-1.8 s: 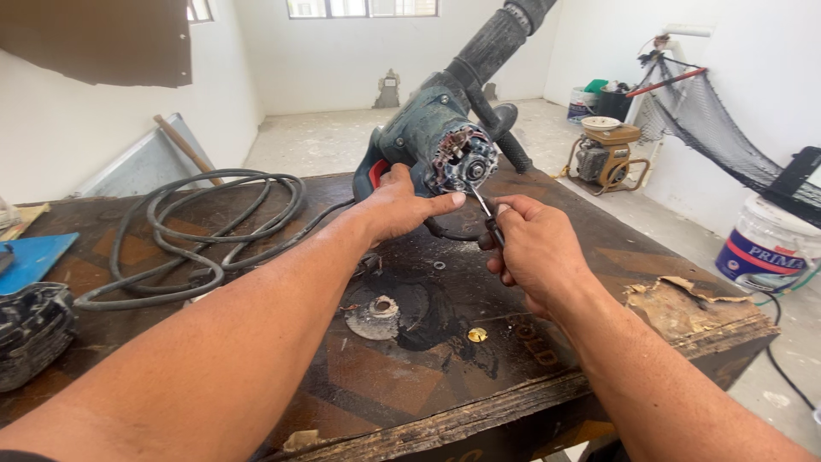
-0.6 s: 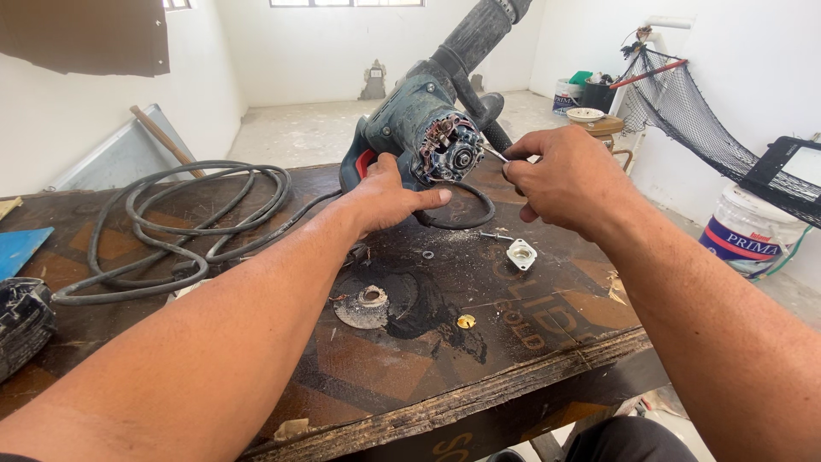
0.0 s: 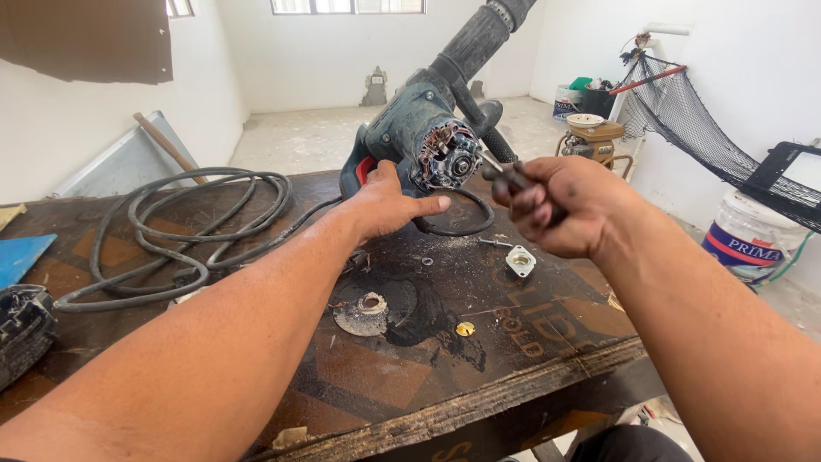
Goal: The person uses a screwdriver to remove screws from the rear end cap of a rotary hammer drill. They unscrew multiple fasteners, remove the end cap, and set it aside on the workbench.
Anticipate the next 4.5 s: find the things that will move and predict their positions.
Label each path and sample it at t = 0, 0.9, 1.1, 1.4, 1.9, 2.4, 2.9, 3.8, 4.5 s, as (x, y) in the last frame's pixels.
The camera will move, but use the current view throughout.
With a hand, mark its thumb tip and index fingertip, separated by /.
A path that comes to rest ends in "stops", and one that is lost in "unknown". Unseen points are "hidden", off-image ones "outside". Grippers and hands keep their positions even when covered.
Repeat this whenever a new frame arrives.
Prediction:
dark-handled screwdriver: (509, 177) (498, 173) (491, 170) (496, 164) (494, 161) (533, 165) (493, 182) (540, 220) (528, 222)
left hand: (448, 203)/(387, 170) (449, 206)/(386, 171) (449, 206)/(385, 169) (449, 205)/(385, 168) (449, 207)/(387, 173) (448, 205)/(386, 171) (449, 207)/(387, 172) (446, 184)/(403, 161) (532, 288)/(496, 267)
right hand: (515, 171)/(499, 179) (510, 167)/(507, 183) (498, 161)/(495, 175) (507, 159)/(505, 165) (497, 167)/(494, 156) (533, 143)/(531, 142) (497, 191)/(499, 196) (532, 237)/(541, 251) (521, 246)/(524, 249)

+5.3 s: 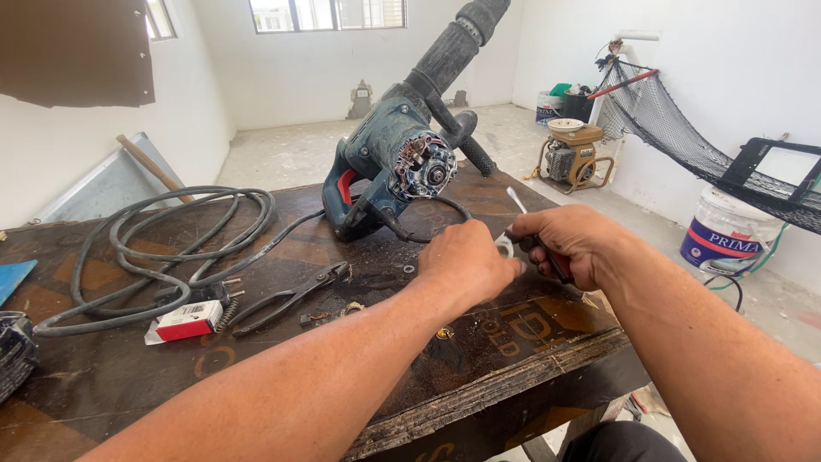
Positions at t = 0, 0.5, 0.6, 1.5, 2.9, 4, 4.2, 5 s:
dark-handled screwdriver: (535, 234) (517, 195) (510, 195) (489, 179) (498, 166) (517, 196) (515, 152) (485, 155)
small silver bearing end cap: (504, 245) (474, 187) (466, 183) (457, 175) (440, 167) stops
silver screw: (484, 248) (484, 248) (484, 248) (484, 248) (484, 248) (483, 177) (482, 162) (446, 159)
left hand: (522, 271)/(482, 261) (485, 213)/(462, 216) (477, 208)/(460, 214) (456, 216)/(447, 218) (440, 166)/(360, 134) (442, 171)/(357, 139) stops
right hand: (511, 227)/(519, 235) (495, 172)/(493, 175) (485, 174)/(482, 177) (458, 181)/(466, 179) (471, 172)/(480, 170) (495, 215)/(502, 218) (491, 163)/(494, 159) (456, 165)/(460, 157)

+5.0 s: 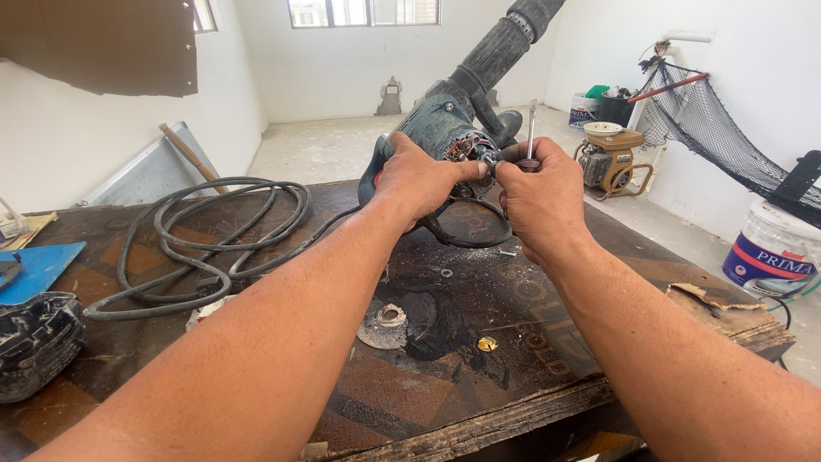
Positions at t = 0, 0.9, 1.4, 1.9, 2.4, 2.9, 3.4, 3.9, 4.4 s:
dark-handled screwdriver: (530, 159) (528, 157) (517, 152) (514, 159) (518, 164) (510, 160) (543, 166) (517, 221) (514, 225)
right hand: (498, 169)/(502, 160) (489, 170)/(499, 165) (497, 157)/(496, 177) (491, 165)/(501, 173) (494, 169)/(506, 176) (491, 161)/(504, 171) (523, 162)/(518, 182) (504, 253)/(511, 251) (502, 254)/(513, 253)

